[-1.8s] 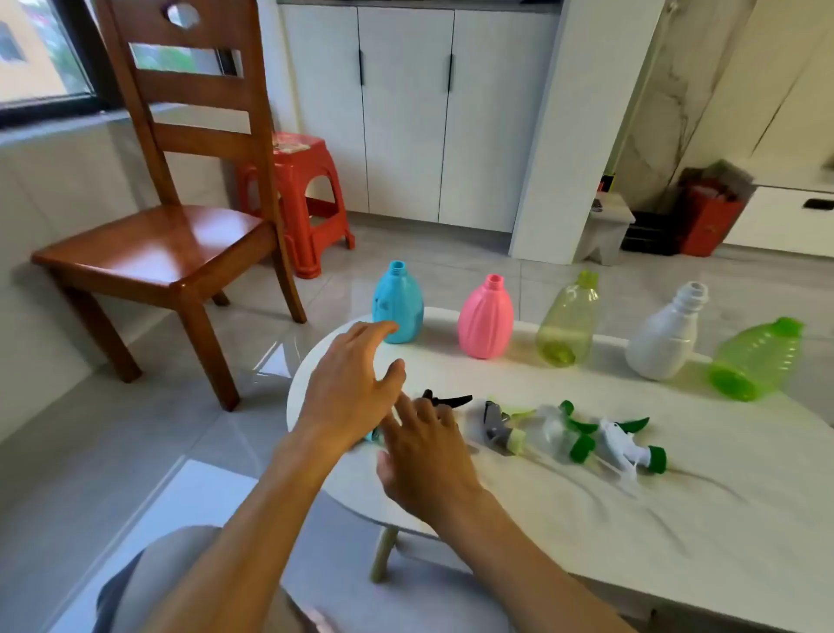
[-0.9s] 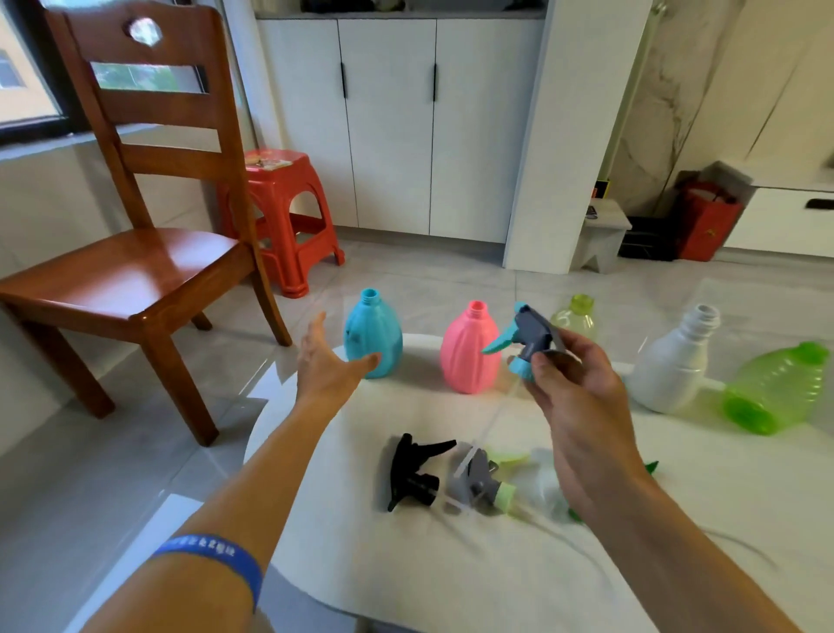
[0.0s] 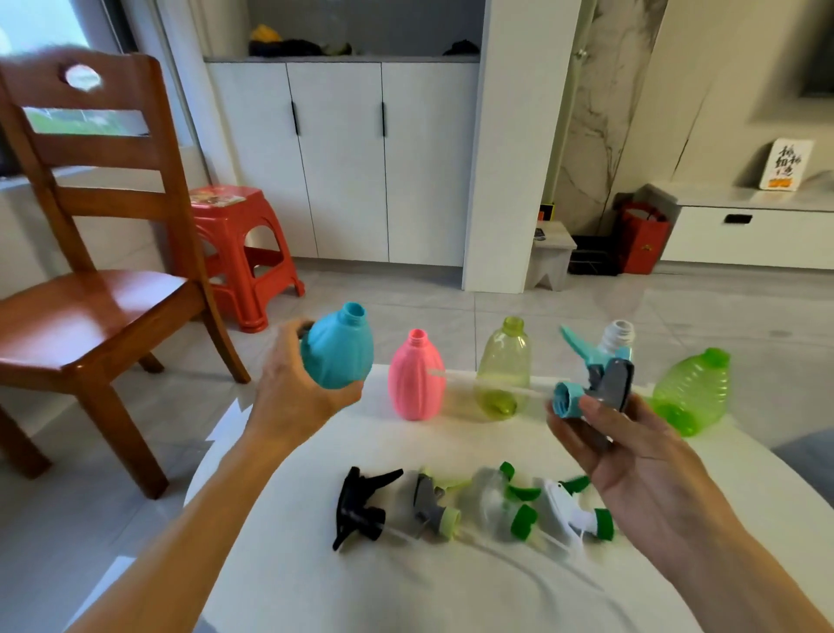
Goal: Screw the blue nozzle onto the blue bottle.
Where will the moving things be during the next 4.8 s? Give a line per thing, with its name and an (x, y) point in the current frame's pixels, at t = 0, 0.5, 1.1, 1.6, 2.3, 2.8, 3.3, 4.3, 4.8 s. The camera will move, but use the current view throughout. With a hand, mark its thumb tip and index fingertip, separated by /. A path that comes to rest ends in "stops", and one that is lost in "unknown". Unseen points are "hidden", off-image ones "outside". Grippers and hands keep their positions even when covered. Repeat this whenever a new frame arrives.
blue bottle: (338, 348) (389, 403) (408, 413) (453, 445) (463, 455) (455, 452) (445, 432) (497, 518) (499, 483)
blue and gray spray nozzle: (601, 380) (652, 362) (646, 373) (551, 409) (563, 416) (558, 447) (553, 434) (573, 389) (544, 382)
left hand: (363, 388)/(318, 326) (390, 457)/(374, 368) (408, 466)/(398, 374) (452, 497)/(447, 394) (465, 513)/(460, 403) (451, 502)/(450, 399) (449, 487)/(440, 386) (493, 503)/(513, 477) (541, 550)/(499, 422)
right hand: (580, 412)/(576, 376) (623, 396)/(640, 346) (610, 408)/(630, 358) (524, 454)/(541, 404) (517, 442)/(570, 361) (529, 443)/(532, 434) (595, 462)/(541, 404) (564, 420)/(521, 392) (539, 416)/(509, 399)

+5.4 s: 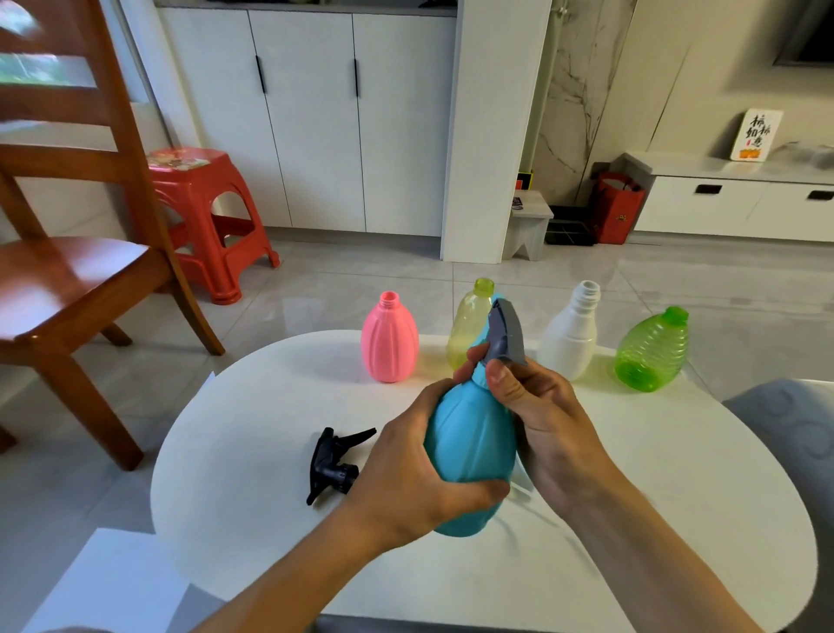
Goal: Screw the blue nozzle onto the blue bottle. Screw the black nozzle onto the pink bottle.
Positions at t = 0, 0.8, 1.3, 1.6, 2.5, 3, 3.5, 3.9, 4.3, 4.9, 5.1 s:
blue bottle: (470, 450) (463, 411) (461, 415) (438, 424) (308, 342) stops
blue and gray spray nozzle: (503, 335) (515, 291) (495, 293) (433, 328) (296, 273) stops
pink bottle: (388, 339) (388, 339) (388, 339) (388, 339) (388, 339) (388, 339) (388, 339) (388, 339) (388, 339) (392, 331) (409, 328)
black spray nozzle: (332, 463) (332, 463) (332, 463) (332, 463) (332, 463) (332, 463) (337, 454) (390, 403) (530, 288) (571, 273) (601, 270)
left hand: (509, 492)/(478, 374) (491, 464)/(464, 359) (496, 463)/(462, 368) (475, 468)/(452, 371) (319, 367)/(294, 315) (292, 381)/(270, 358) (349, 486)/(339, 448) (411, 438)/(405, 384) (422, 333)/(375, 279) (419, 354)/(374, 310) (430, 367)/(393, 303)
right hand: (492, 368)/(468, 359) (499, 324)/(469, 310) (475, 332)/(457, 323) (420, 372)/(411, 346) (439, 423)/(432, 393) (437, 432)/(430, 401) (422, 464)/(415, 434) (417, 460)/(402, 420) (507, 329)/(512, 315) (555, 329)/(561, 314) (571, 320)/(588, 302)

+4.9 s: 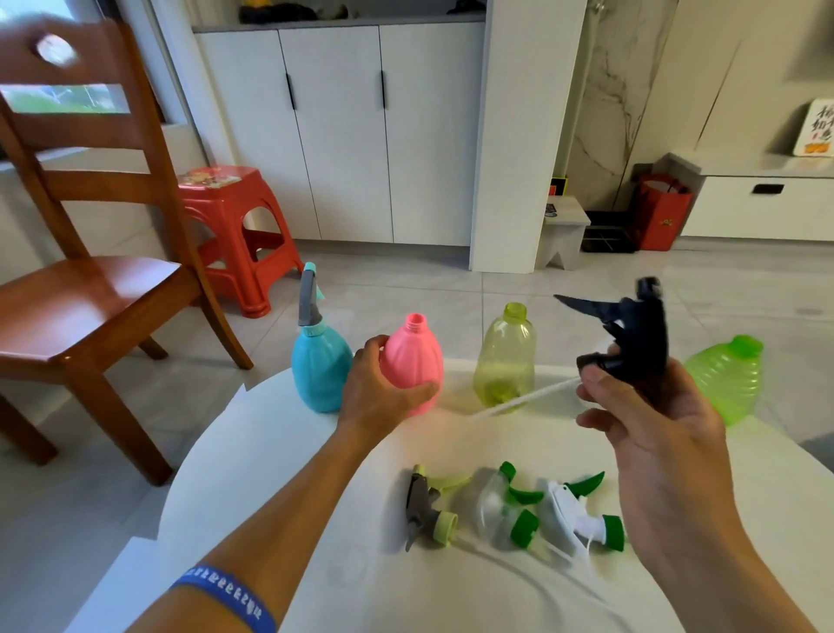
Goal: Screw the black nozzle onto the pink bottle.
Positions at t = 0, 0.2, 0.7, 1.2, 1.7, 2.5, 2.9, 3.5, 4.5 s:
pink bottle: (412, 360) (429, 360) (447, 370) (477, 386) (490, 402) (479, 410) (468, 401) (459, 396) (467, 408)
black spray nozzle: (632, 334) (673, 329) (741, 333) (641, 370) (601, 399) (575, 410) (565, 420) (551, 386) (564, 420)
left hand: (440, 386)/(393, 335) (453, 403)/(411, 331) (460, 417)/(427, 328) (485, 432)/(461, 338) (491, 455)/(479, 348) (477, 467)/(473, 362) (468, 455)/(463, 353) (468, 444)/(454, 345) (479, 456)/(463, 358)
right hand: (601, 379)/(609, 358) (622, 368)/(644, 344) (664, 362)/(695, 338) (565, 401)/(601, 363) (552, 429)/(571, 375) (533, 465)/(550, 360) (570, 425)/(563, 419) (571, 395)/(540, 409) (562, 404)/(565, 404)

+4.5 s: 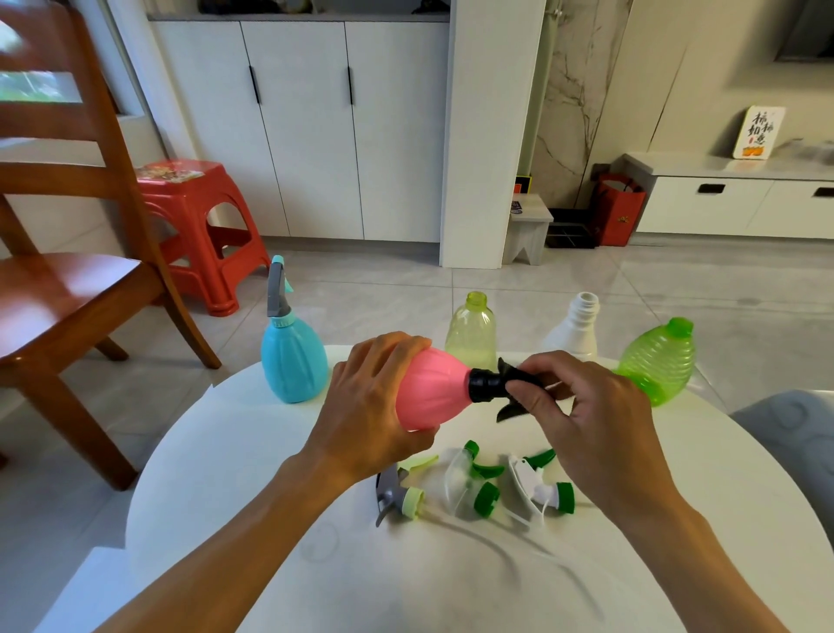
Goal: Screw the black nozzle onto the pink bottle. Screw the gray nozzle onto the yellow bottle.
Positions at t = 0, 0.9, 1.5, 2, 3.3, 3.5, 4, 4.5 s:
pink bottle: (431, 389) (469, 480) (474, 481) (490, 465) (377, 355) (378, 357) (367, 349) (367, 349)
black spray nozzle: (508, 386) (508, 354) (520, 338) (539, 330) (377, 292) stops
translucent yellow bottle: (472, 333) (472, 333) (472, 333) (472, 333) (472, 333) (472, 333) (472, 333) (388, 369)
left hand: (443, 435)/(427, 343) (491, 492)/(507, 410) (489, 507)/(510, 429) (502, 494)/(515, 414) (406, 383)/(369, 330) (406, 384)/(363, 328) (387, 443)/(364, 404) (439, 431)/(410, 339)
right hand: (515, 381)/(518, 380) (524, 379)/(485, 366) (528, 371)/(490, 357) (527, 372)/(501, 363) (473, 387)/(474, 367) (483, 386)/(486, 367) (455, 345)/(512, 288) (434, 339)/(463, 318)

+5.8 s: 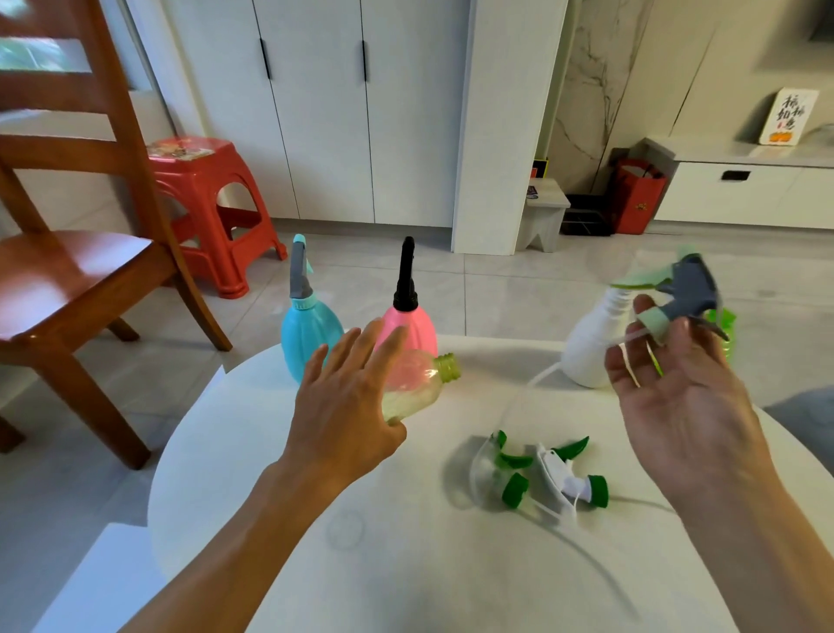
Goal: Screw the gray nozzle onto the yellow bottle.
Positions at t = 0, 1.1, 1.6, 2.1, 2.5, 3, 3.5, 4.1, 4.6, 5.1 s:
translucent yellow bottle: (412, 384) (437, 402) (439, 406) (436, 409) (431, 416) (431, 433) (441, 421) (445, 420) (452, 427) (472, 502)
gray spray nozzle with pale green trigger: (682, 290) (532, 364) (522, 366) (510, 383) (511, 417) (503, 430) (522, 426) (522, 426) (544, 468) (534, 377)
left hand: (402, 426)/(396, 327) (437, 455)/(432, 340) (444, 462)/(432, 352) (425, 466)/(431, 359) (420, 467)/(433, 360) (419, 474)/(445, 368) (429, 453)/(448, 354) (427, 451)/(453, 350) (465, 464)/(473, 353) (504, 515)/(507, 392)
right hand: (666, 318)/(677, 306) (509, 392)/(516, 346) (500, 392)/(538, 316) (496, 408)/(488, 369) (486, 440)/(483, 403) (483, 457)/(466, 419) (485, 433)/(489, 376) (484, 419)/(496, 380) (500, 419)/(499, 416) (528, 427)/(507, 397)

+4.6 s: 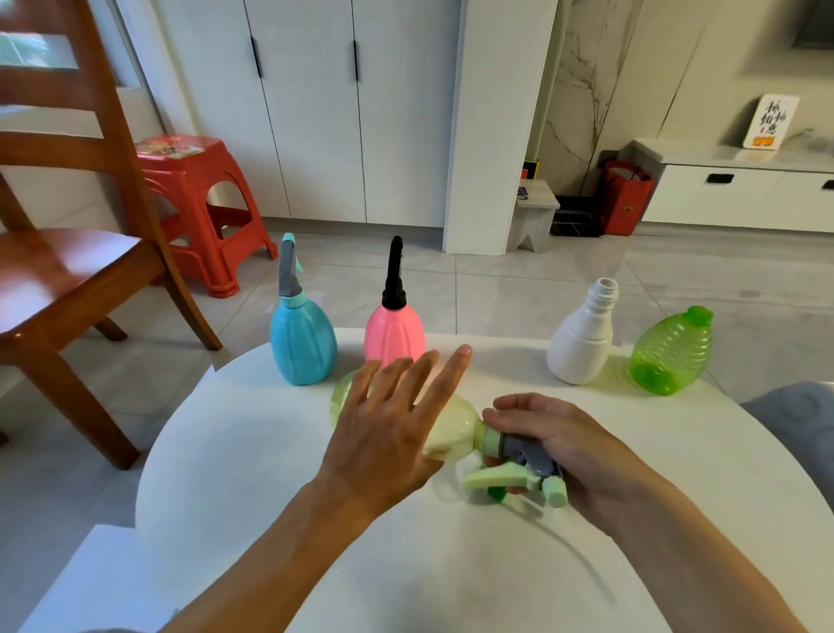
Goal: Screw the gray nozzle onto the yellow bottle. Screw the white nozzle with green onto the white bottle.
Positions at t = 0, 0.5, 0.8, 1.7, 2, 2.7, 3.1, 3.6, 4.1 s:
translucent yellow bottle: (437, 422) (451, 494) (438, 491) (468, 489) (472, 486) (490, 336) (485, 337) (497, 335) (497, 335)
gray spray nozzle with pale green trigger: (524, 461) (510, 372) (496, 352) (512, 347) (512, 342) (507, 246) (507, 259) stops
left hand: (449, 458)/(456, 350) (484, 506)/(488, 387) (479, 499)/(469, 361) (505, 500)/(496, 359) (514, 493)/(482, 358) (497, 446)/(463, 368) (493, 447)/(473, 373) (500, 448)/(487, 374) (495, 422)/(490, 369)
right hand: (482, 414)/(481, 411) (505, 420)/(487, 391) (487, 393)/(475, 377) (501, 385)/(477, 366) (496, 380)/(478, 366) (491, 280)/(493, 268) (489, 300)/(496, 276) (485, 332)/(523, 280) (562, 332)/(612, 301)

